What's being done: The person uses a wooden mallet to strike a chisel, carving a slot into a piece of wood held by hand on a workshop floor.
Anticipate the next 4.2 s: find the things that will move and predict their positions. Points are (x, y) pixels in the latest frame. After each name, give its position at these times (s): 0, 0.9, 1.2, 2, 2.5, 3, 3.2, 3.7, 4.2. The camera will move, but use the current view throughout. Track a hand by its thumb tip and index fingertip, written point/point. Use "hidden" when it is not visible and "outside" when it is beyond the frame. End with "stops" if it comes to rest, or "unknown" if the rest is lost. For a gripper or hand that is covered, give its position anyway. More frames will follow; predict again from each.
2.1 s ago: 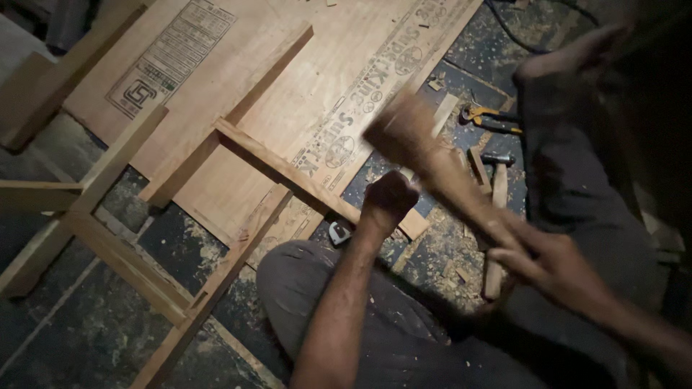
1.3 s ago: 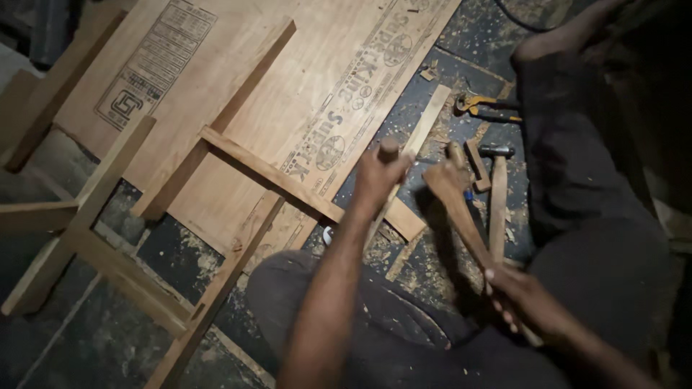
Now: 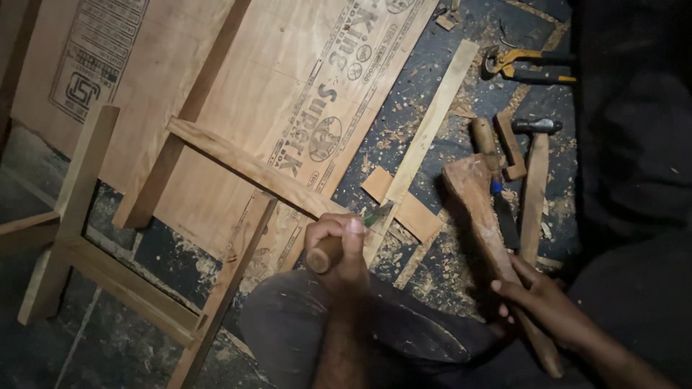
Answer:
wooden mallet: (492, 246) outside outside (538, 296) (525, 268) (487, 254) (498, 232) (495, 241) (502, 286)
dark-handled chisel with green tape: (346, 236) (363, 199) (368, 188) (371, 188) (388, 147) (399, 138) (405, 132) (308, 168) (301, 165)
left hand: (356, 225)/(344, 230) (387, 186)/(375, 177) (391, 192)/(377, 166) (408, 187)/(394, 191) (419, 144)/(409, 144) (431, 132)/(408, 140) (446, 143)/(429, 138) (333, 165)/(305, 160) (313, 171)/(304, 161)
right hand: (493, 280)/(506, 255) (489, 260)/(443, 217) (535, 290)/(511, 242) (504, 260)/(506, 201) (498, 266)/(494, 244) (533, 212)/(529, 195) (547, 182)/(547, 164) (392, 212)/(387, 187) (423, 267)/(424, 260)

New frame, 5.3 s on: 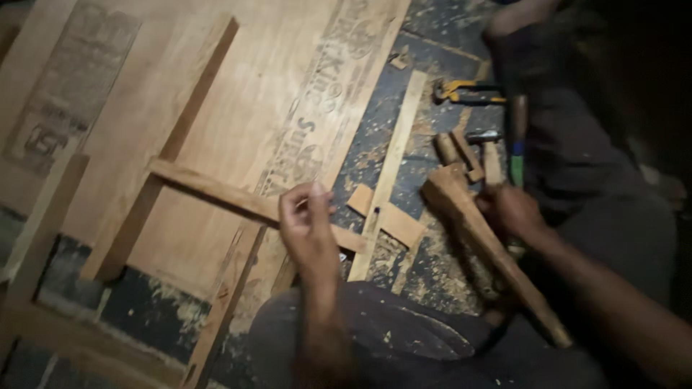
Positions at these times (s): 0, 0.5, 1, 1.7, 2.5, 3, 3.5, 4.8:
wooden mallet: (487, 243) (487, 243) (487, 243) (487, 243) (480, 244) (480, 250) (479, 249) (505, 179)
light-handled chisel with blue collar: (449, 155) (461, 174) (394, 243) (413, 268) (310, 207) (305, 205) (311, 206) (364, 200)
left hand: (316, 190)/(315, 188) (369, 185)/(348, 177) (341, 186)/(378, 193) (370, 206)/(375, 208) (276, 163)/(287, 182) (283, 175)/(274, 173) (272, 177)/(290, 192) (364, 176)/(358, 184)
right hand: (483, 199)/(484, 195) (482, 205)/(476, 205) (425, 271)/(424, 283) (437, 306)/(437, 322) (469, 255)/(476, 216) (465, 264)/(471, 223) (466, 266)/(472, 226) (491, 253)/(506, 163)

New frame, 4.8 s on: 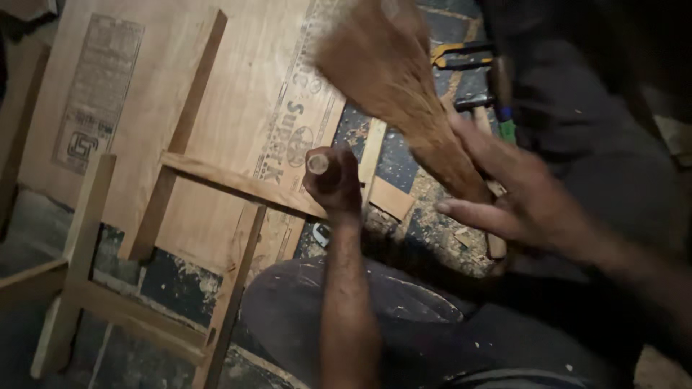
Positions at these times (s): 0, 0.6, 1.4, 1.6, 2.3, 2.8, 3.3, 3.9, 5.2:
wooden mallet: (432, 135) (362, 102) (353, 141) (387, 80) (386, 162) (377, 165) (379, 169) (438, 165) (421, 183)
light-handled chisel with blue collar: (330, 171) (331, 172) (331, 173) (330, 161) (332, 174) hidden hidden (313, 195) (381, 191)
left hand: (344, 149)/(338, 158) (344, 148)/(337, 156) (345, 148)/(339, 144) (349, 148)/(339, 147) (354, 147)/(345, 161) (354, 143)/(345, 152) (357, 144)/(340, 142) (333, 176)/(331, 182) (380, 167)/(399, 171)
right hand: (450, 213)/(460, 121) (427, 190)/(427, 115) (412, 172)/(379, 131) (425, 165)/(418, 105) (412, 191)/(400, 177) (415, 164)/(376, 142) (423, 181)/(378, 145) (452, 215)/(448, 151) (397, 211)/(388, 211)

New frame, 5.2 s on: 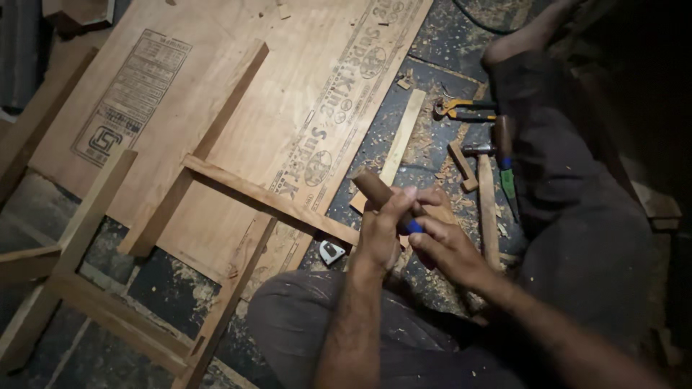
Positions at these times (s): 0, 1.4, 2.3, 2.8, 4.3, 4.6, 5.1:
wooden mallet: (443, 211) (461, 259) (462, 260) (463, 258) (401, 206) (504, 137) (415, 190)
light-handled chisel with blue collar: (402, 216) (313, 201) (309, 206) (315, 208) hidden (349, 205) (353, 204)
left hand: (408, 192)/(422, 199) (310, 179)/(305, 183) (317, 179)/(318, 192) (324, 184)/(325, 198) (373, 188)/(355, 184) (366, 191)/(359, 201) (374, 191)/(365, 188)
right hand: (413, 237)/(404, 237) (453, 279)/(462, 237) (454, 278)/(462, 239) (457, 278)/(459, 237) (437, 228)/(411, 199) (450, 209)/(464, 181) (441, 223)/(452, 167)

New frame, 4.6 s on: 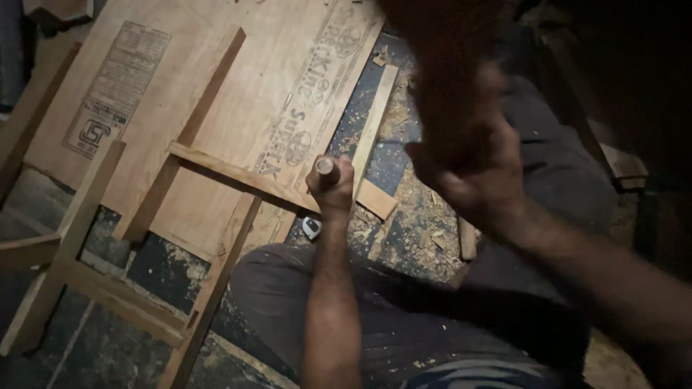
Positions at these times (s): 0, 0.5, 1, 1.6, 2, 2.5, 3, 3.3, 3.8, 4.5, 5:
wooden mallet: (454, 81) (382, 146) (450, 233) (450, 172) (378, 177) (370, 162) (386, 159) (403, 160) (437, 145) (378, 147) (363, 168)
light-handled chisel with blue collar: (329, 173) (333, 172) (308, 172) (317, 176) hidden hidden hidden (317, 184) (321, 169) hidden hidden
left hand: (345, 159)/(339, 169) (352, 158)/(343, 156) (324, 152)/(320, 155) (333, 153)/(331, 154) (352, 168)/(348, 171) (351, 167)/(346, 168) (350, 169)/(343, 167) (325, 158)/(323, 158) (335, 151)/(331, 161) (351, 168)/(344, 170) (354, 166)/(348, 164)
right hand: (413, 160)/(422, 130) (412, 181)/(416, 122) (454, 249)/(457, 223) (471, 228)/(474, 174) (427, 225)/(410, 170) (421, 216)/(413, 151) (423, 219)/(415, 161) (441, 215)/(434, 158) (473, 213)/(476, 150) (438, 225)/(445, 151) (410, 223)/(395, 164)

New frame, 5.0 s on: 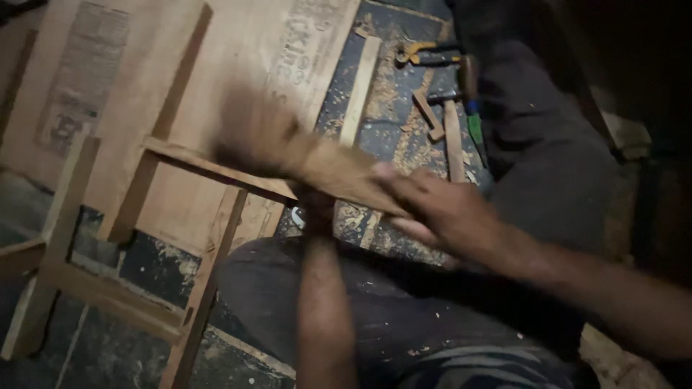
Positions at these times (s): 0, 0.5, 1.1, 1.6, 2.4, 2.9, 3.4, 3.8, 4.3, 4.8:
wooden mallet: (330, 171) (358, 171) (407, 151) (357, 171) (342, 150) (358, 161) (422, 135) (382, 137) (347, 157) (341, 160)
light-handled chisel with blue collar: hidden (310, 180) (279, 182) hidden hidden hidden (282, 166) (321, 170) hidden hidden
left hand: (331, 158)/(324, 156) (331, 155)/(324, 148) (291, 156)/(289, 165) (337, 157)/(331, 158) (332, 169)/(320, 155) (334, 152)/(329, 153) (298, 143)/(296, 152) (334, 144)/(330, 151) (337, 156)/(331, 159) (336, 150)/(327, 151)
right hand: (386, 225)/(363, 163) (397, 222)/(385, 162) (444, 224)/(445, 152) (416, 233)/(407, 163) (401, 233)/(397, 153) (402, 216)/(391, 157) (458, 210)/(461, 139) (428, 223)/(435, 141) (396, 222)/(384, 156) (404, 219)/(385, 157)

